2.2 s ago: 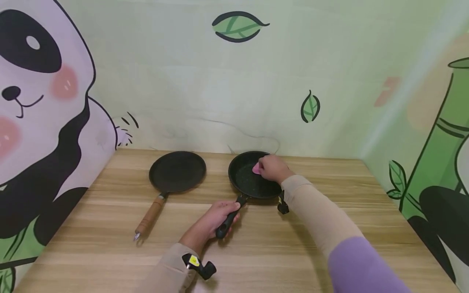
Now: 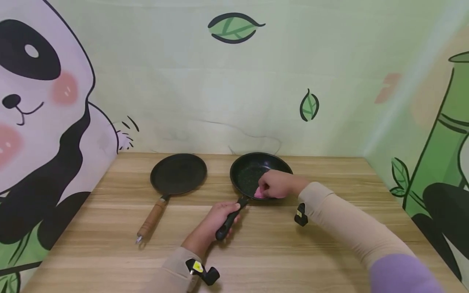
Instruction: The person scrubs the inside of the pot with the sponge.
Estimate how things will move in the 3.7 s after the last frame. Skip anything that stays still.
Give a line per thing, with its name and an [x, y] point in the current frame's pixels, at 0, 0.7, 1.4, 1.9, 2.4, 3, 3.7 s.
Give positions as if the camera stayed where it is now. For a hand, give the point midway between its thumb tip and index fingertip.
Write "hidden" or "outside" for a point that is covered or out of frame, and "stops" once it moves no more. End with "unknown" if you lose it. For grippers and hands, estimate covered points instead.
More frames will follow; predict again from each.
black frying pan with black handle: [260, 177] [259, 177] [251, 175] stops
pink sponge: [260, 193] [237, 176] [292, 157] [300, 175] [297, 175] [302, 179] [302, 179]
left hand: [238, 202] [239, 201] [243, 203] [248, 202] [249, 202] [212, 183] unknown
right hand: [259, 189] [238, 175] [282, 152] [290, 165] [288, 168] [281, 150] unknown

